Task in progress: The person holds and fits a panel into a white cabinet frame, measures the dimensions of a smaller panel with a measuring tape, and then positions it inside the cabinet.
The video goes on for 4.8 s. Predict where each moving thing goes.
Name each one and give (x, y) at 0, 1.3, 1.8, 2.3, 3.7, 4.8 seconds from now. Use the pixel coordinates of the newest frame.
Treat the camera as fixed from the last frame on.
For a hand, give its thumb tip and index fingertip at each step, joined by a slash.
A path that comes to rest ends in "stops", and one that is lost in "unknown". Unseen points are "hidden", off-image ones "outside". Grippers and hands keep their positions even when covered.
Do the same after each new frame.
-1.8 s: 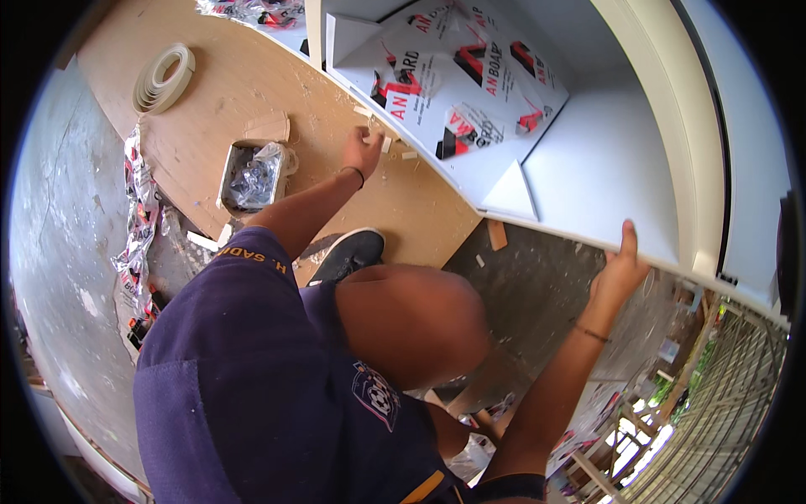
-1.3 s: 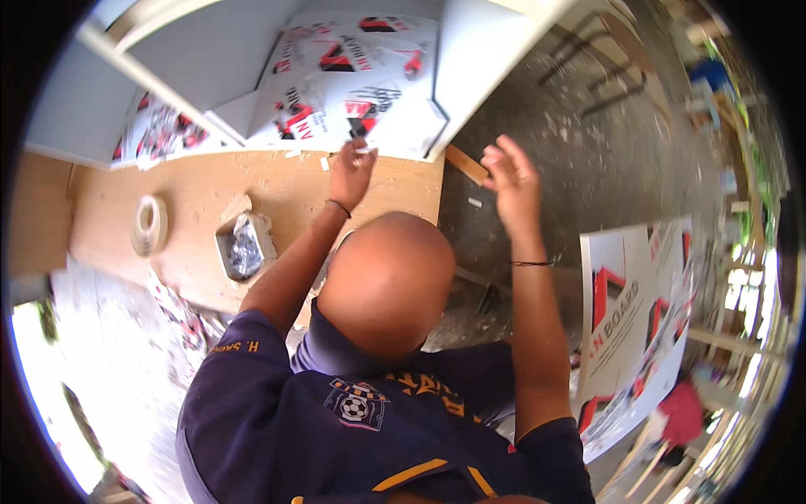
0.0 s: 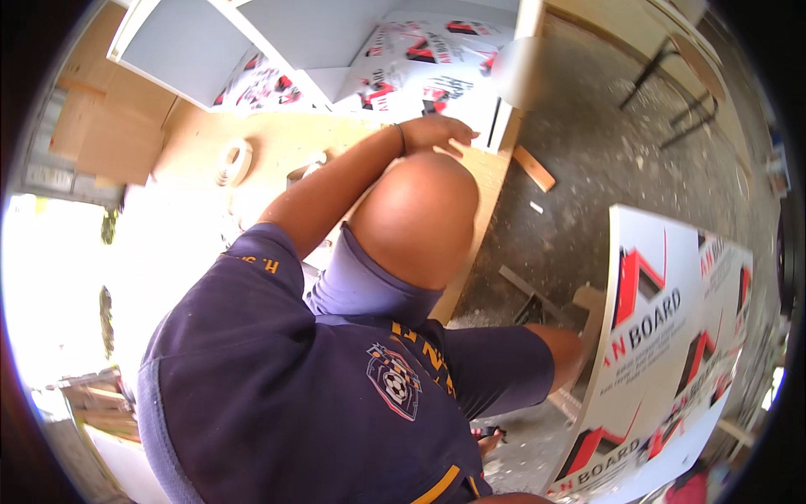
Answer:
black tape measure with yellow blade: hidden (403, 140) (450, 97) (439, 57) (340, 39) (339, 39)
left hand: (453, 149)/(468, 136) (385, 145)/(388, 145) (364, 125)/(364, 120) (371, 117)/(374, 112) (363, 107)/(366, 116) (361, 108)/(363, 116)
right hand: (502, 432)/(495, 429) (404, 149)/(406, 141) (438, 101)/(449, 100) (425, 60)/(435, 59) (322, 50)/(324, 48) (326, 50)/(325, 49)

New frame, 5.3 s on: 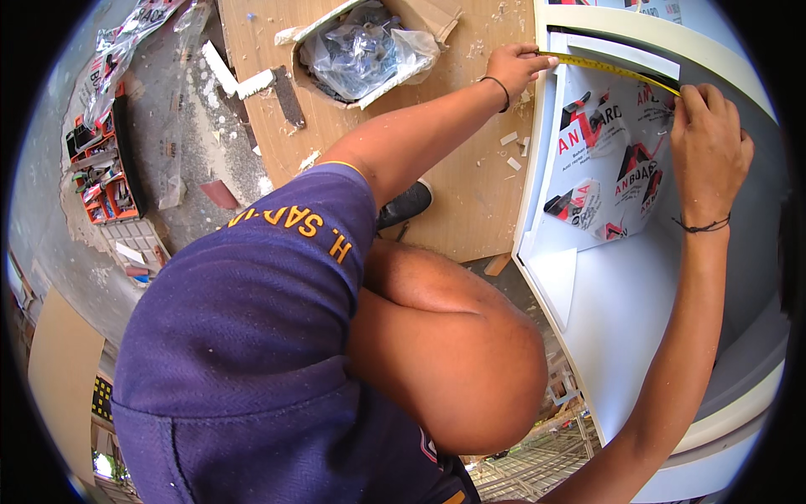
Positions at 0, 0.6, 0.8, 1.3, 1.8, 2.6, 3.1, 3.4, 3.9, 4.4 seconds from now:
black tape measure with yellow blade: (693, 103) (690, 121) (686, 128) (685, 143) (684, 148) (650, 203) (512, 312) (471, 380) (442, 416) (403, 460)
left hand: (555, 63)/(536, 51) (559, 72)/(538, 57) (556, 80)/(535, 64) (555, 89)/(536, 74) (553, 90)/(534, 76) (532, 59)/(537, 77) (565, 89)/(553, 84) (606, 268)/(600, 247) (557, 431)/(564, 408) (497, 442)/(509, 436)
right hand: (688, 102)/(691, 96) (686, 119)/(689, 113) (682, 130)/(685, 122) (678, 145)/(682, 136) (676, 150)/(681, 142) (646, 196)/(650, 196) (526, 297)/(522, 297) (496, 379)/(494, 375) (462, 421)/(462, 415) (423, 459)/(424, 454)

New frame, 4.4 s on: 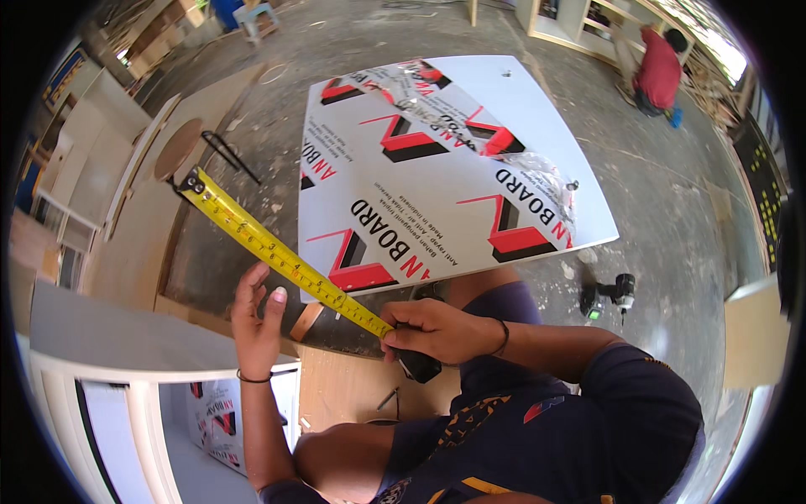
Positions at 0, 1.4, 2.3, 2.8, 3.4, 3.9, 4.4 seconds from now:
black tape measure with yellow blade: (417, 358) (456, 188) (420, 131) (397, 105) (403, 87) (414, 89) (457, 70)
left hand: (278, 294)/(263, 268) (339, 260)/(293, 237) (369, 216)/(311, 179) (411, 111)/(406, 83) (400, 97)/(422, 85) (413, 95)/(427, 91) (445, 84)/(473, 76)
right hand: (389, 336)/(386, 341) (457, 150)/(447, 154) (434, 97)/(419, 101) (484, 66)/(471, 72) (492, 80)/(479, 83) (521, 76)/(510, 81) (475, 87)/(469, 72)

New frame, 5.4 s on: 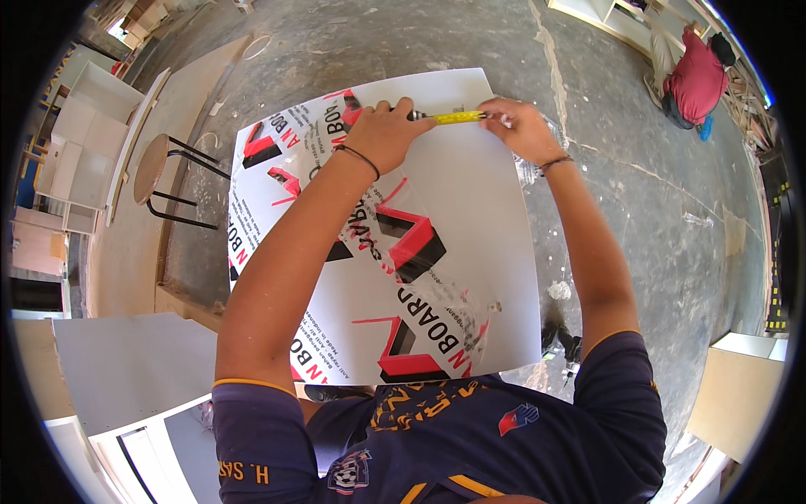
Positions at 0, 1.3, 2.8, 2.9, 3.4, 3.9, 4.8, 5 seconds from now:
black tape measure with yellow blade: (405, 120) (403, 120) (401, 118) (401, 118) (408, 140) (408, 122) (403, 122) (400, 122)
right hand: (487, 123)/(482, 112) (488, 118)/(497, 121) (485, 121)/(477, 116) (492, 119)/(484, 112) (513, 148)/(504, 134) (498, 121)/(495, 114) stops

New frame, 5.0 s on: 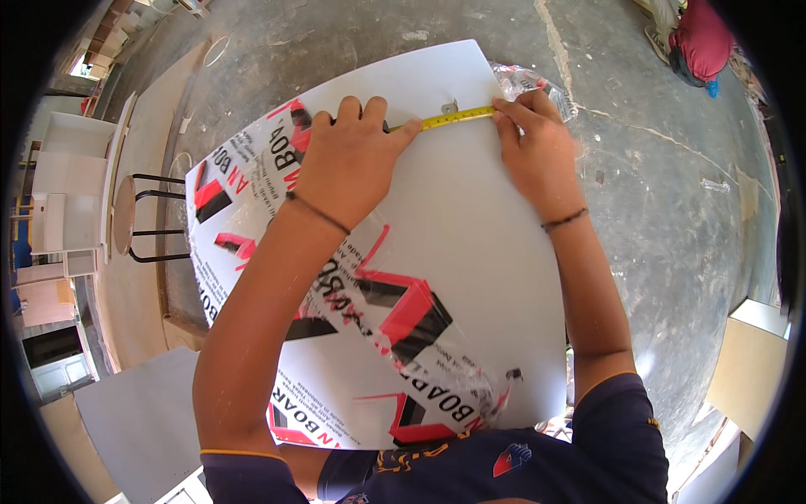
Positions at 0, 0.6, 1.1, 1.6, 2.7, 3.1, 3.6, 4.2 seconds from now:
black tape measure with yellow blade: (369, 135) (405, 354) (442, 385) (445, 384) (448, 384) (437, 415) (251, 457) (286, 429)
left hand: (369, 145)/(410, 124) (408, 371)/(458, 342) (443, 404)/(478, 381) (450, 401)/(481, 380) (445, 401)/(478, 383) (440, 426)/(453, 405) (220, 450)/(236, 434) (259, 421)/(270, 409)
right hand: (503, 116)/(498, 107) (570, 323)/(571, 310) (562, 362)/(561, 351) (559, 365)/(557, 356) (560, 362)/(557, 355) (553, 385)/(558, 365) (513, 225)/(524, 173) (501, 177)/(513, 128)

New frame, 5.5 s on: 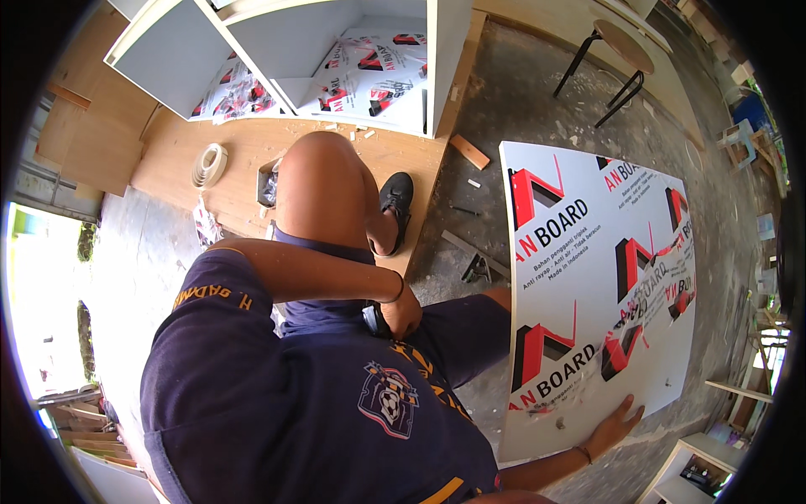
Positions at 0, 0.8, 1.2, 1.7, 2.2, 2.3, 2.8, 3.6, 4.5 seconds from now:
black tape measure with yellow blade: (379, 320) (389, 320) (386, 285) (300, 303) (293, 312) (291, 305) (217, 228) (266, 225) (255, 196)
left hand: (392, 342)/(390, 334) (401, 336)/(413, 315) (434, 260)/(434, 267) (310, 245)/(341, 251) (298, 255)/(338, 252) (299, 245)/(338, 245) (212, 188)/(234, 183) (278, 207)/(274, 214) (258, 182)/(258, 190)
right hand: (633, 396)/(643, 406) (635, 395)/(643, 404) (635, 392)/(652, 394) (638, 343)/(643, 319) (645, 331)/(644, 320) (645, 333)/(643, 322) (651, 337)/(651, 319) (542, 450)/(577, 408) (352, 394)/(408, 419)

